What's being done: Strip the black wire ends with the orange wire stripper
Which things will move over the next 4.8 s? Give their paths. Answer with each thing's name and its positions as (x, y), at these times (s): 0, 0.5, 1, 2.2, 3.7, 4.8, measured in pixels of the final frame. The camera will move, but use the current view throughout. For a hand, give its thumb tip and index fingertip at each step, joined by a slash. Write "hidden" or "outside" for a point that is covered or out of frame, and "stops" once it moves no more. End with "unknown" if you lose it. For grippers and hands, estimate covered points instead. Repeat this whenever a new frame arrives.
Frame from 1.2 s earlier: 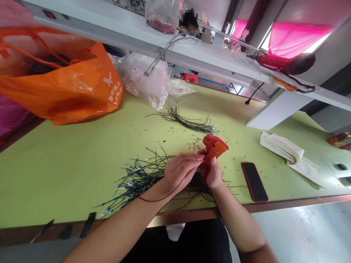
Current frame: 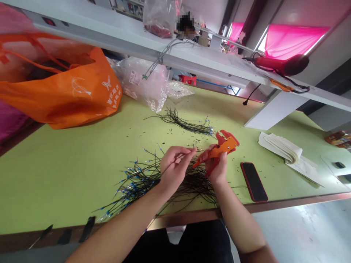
orange wire stripper: (220, 150) (232, 149) (263, 150) (255, 148) (223, 146) (223, 152)
black wire with blue tip: (167, 168) (172, 150) hidden hidden hidden hidden
black wire with blue tip: hidden hidden hidden hidden (153, 125) (154, 182)
left hand: (193, 153)/(188, 153) (195, 149)/(188, 151) (218, 163)/(223, 175) unknown
right hand: (224, 151)/(209, 151) (229, 147)/(223, 146) (261, 148)/(255, 145) (252, 144)/(249, 143) (226, 145)/(216, 142) (215, 152)/(213, 151)

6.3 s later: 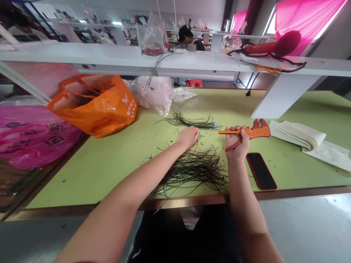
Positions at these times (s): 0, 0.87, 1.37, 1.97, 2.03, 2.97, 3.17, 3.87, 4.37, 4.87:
orange wire stripper: (248, 133) (240, 132) (227, 132) (227, 134) (226, 135) (217, 141) (216, 141) (241, 134) stops
black wire with blue tip: hidden (198, 114) (173, 103) (174, 146) (172, 151) (163, 168) (168, 170) hidden hidden hidden
left hand: (196, 134)/(197, 136) (202, 109)/(199, 107) (171, 103)/(171, 102) (174, 146)/(169, 143) (170, 150)/(165, 148) (166, 170)/(162, 168) (173, 172)/(171, 169) (198, 168)/(200, 168) (204, 152)/(203, 152) (198, 131)/(199, 133)
right hand: (242, 130)/(243, 130) (233, 130)/(234, 130) (221, 131)/(222, 131) (219, 133)/(222, 132) (218, 134)/(221, 133) (205, 146)/(208, 142) (205, 146)/(208, 142) (231, 131)/(235, 131) stops

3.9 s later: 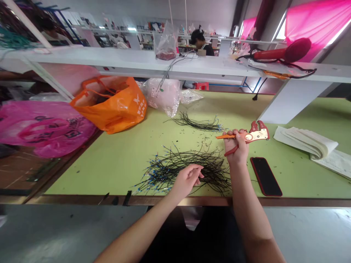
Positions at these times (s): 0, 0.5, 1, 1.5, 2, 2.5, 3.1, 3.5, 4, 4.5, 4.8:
orange wire stripper: (247, 137) (245, 135) (246, 135) (245, 135) (244, 136) (245, 137) (244, 137) (237, 135) (203, 148) (205, 147) (207, 145)
black wire with blue tip: hidden hidden hidden (204, 111) (200, 101) (200, 134) (200, 127) (181, 137) (152, 146) (161, 158) (169, 158)
left hand: (203, 169)/(204, 169) (209, 154)/(207, 154) (203, 133)/(205, 134) (204, 114)/(204, 115) (201, 103)/(202, 104) (204, 128)/(202, 129) (200, 118)/(202, 120) (173, 131)/(175, 129) (142, 140)/(146, 140) (148, 151)/(155, 150) (178, 153)/(180, 154)
right hand: (237, 134)/(241, 134) (237, 133)/(241, 133) (238, 132)/(242, 133) (237, 132)/(241, 134) (237, 133)/(241, 134) (238, 133)/(241, 135) (238, 133)/(241, 135) (229, 133)/(233, 134) (198, 157)/(195, 153) (199, 153)/(197, 152) (200, 151)/(198, 151)

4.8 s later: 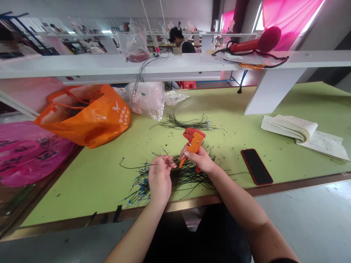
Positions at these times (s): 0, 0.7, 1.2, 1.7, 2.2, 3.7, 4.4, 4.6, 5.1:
orange wire stripper: (193, 145) (201, 140) (190, 151) (188, 152) (189, 151) (192, 147) stops
black wire with blue tip: (154, 164) (165, 145) (150, 144) (153, 145) (152, 145) (151, 178) (151, 191) stops
left hand: (162, 158)/(167, 158) (179, 144)/(180, 146) (159, 142)/(164, 146) (167, 143)/(170, 146) (166, 142)/(170, 145) (179, 151)/(181, 148) (181, 154)/(183, 152) stops
right hand: (185, 153)/(185, 153) (193, 144)/(192, 146) (190, 153)/(186, 161) (187, 155)/(185, 163) (186, 153)/(185, 161) (192, 151)/(185, 152) (195, 149)/(187, 149) (195, 149)/(188, 150) (191, 148)/(188, 151)

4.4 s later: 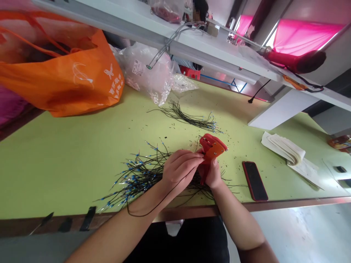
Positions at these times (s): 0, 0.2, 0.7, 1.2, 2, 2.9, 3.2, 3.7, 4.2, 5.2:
orange wire stripper: (210, 153) (212, 154) (211, 154) (217, 150) (257, 146) (246, 143) (231, 142) (221, 143) (224, 143) (243, 145)
black wire with blue tip: (159, 205) (158, 204) (159, 203) (156, 195) hidden hidden hidden hidden hidden hidden
black wire with blue tip: hidden hidden hidden hidden hidden (201, 102) (194, 99) (192, 116) (193, 115) (198, 114)
left hand: (198, 160)/(205, 161) (198, 159)/(204, 161) (198, 160)/(205, 161) (199, 158)/(202, 160) (225, 167)/(225, 185) (200, 105)/(200, 104) (194, 100)/(191, 101) (197, 114)/(195, 114) (179, 134)/(182, 129) (197, 118)/(194, 118)
right hand: (214, 157)/(199, 153) (214, 157)/(200, 154) (211, 156)/(199, 155) (222, 153)/(205, 150) (267, 145)/(252, 141) (252, 141)/(242, 140) (232, 139)/(225, 138) (226, 136)/(220, 137) (229, 137)/(226, 138) (250, 140)/(245, 141)

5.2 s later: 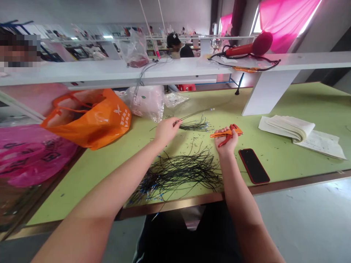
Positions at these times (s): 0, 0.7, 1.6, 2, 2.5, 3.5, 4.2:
orange wire stripper: (228, 134) (207, 136) (199, 142) (195, 146) (193, 147) (189, 147) (195, 143)
black wire with blue tip: (182, 119) (142, 124) (161, 162) (154, 164) (153, 168) (147, 158) (152, 172)
left hand: (181, 122)/(181, 124) (131, 104)/(141, 111) (186, 146)/(185, 147) (177, 138)/(174, 139) (176, 141)/(177, 142) (173, 138)/(173, 142) (172, 144)/(172, 143)
right hand: (233, 128)/(229, 130) (205, 132)/(204, 132) (193, 148)/(190, 148) (195, 147)/(188, 152) (191, 149)/(187, 155) (189, 150)/(185, 153) (198, 146)/(189, 144)

